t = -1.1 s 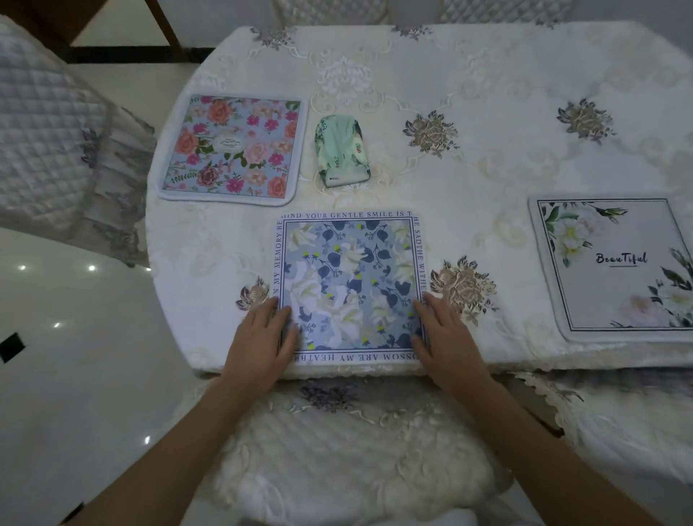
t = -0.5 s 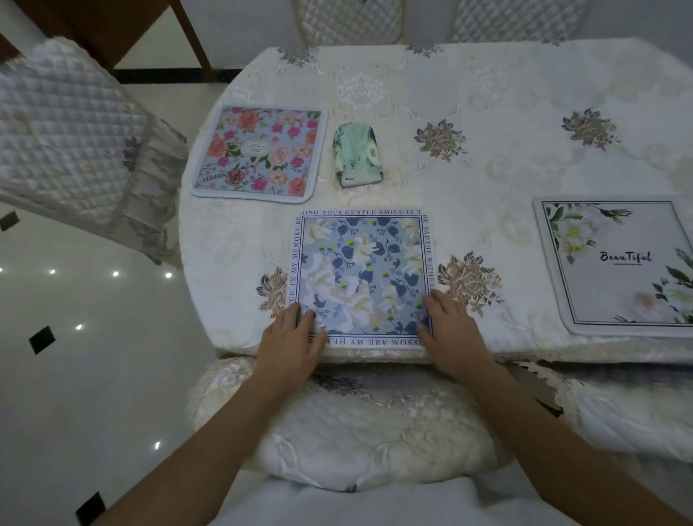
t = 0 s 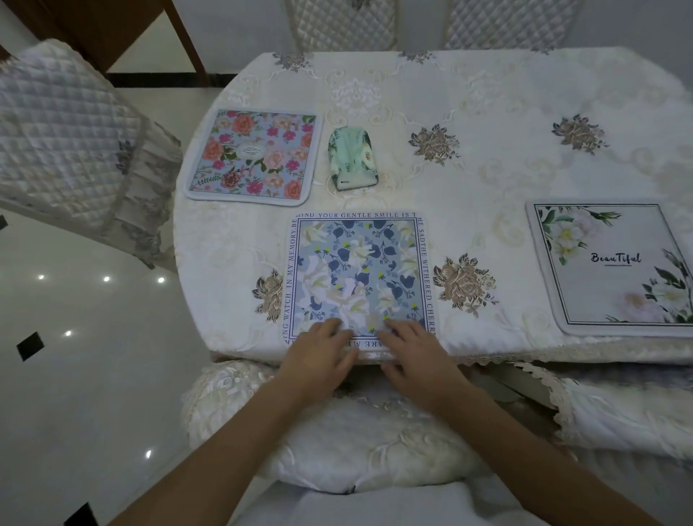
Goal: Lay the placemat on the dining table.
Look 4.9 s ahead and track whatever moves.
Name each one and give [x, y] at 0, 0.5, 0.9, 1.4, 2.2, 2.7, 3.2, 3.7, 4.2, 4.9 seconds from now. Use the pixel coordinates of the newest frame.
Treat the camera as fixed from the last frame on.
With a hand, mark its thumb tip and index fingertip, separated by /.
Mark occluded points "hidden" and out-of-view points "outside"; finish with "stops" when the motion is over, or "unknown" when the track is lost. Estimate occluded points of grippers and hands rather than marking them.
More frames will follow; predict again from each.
left hand: [355, 347]/[351, 333] [324, 361]/[324, 351] [333, 358]/[331, 352] [308, 338]/[302, 320] [336, 235]/[328, 221] [322, 236]/[317, 218] [315, 279]/[303, 266] [325, 316]/[307, 302] [418, 325]/[387, 298] outside/[218, 500]
right hand: [385, 361]/[380, 332] [408, 372]/[395, 345] [392, 369]/[379, 345] [426, 350]/[424, 313] [389, 241]/[395, 217] [382, 239]/[386, 216] [409, 286]/[418, 258] [417, 321]/[424, 299] [491, 309]/[489, 274] [339, 459]/[326, 404]

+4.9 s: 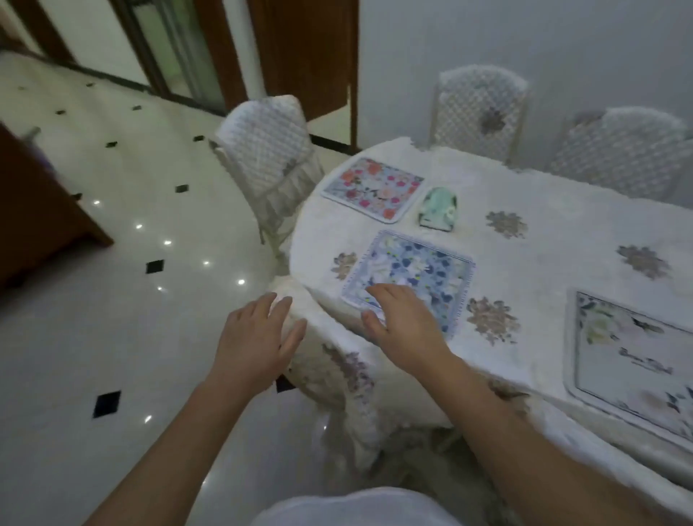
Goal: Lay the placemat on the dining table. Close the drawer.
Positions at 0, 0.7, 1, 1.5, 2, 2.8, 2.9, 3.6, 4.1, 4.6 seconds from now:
left hand: [300, 323]/[286, 308] outside outside outside outside outside outside outside outside outside
right hand: [365, 306]/[369, 285] [3, 437]/[12, 416] outside outside outside outside outside outside outside outside

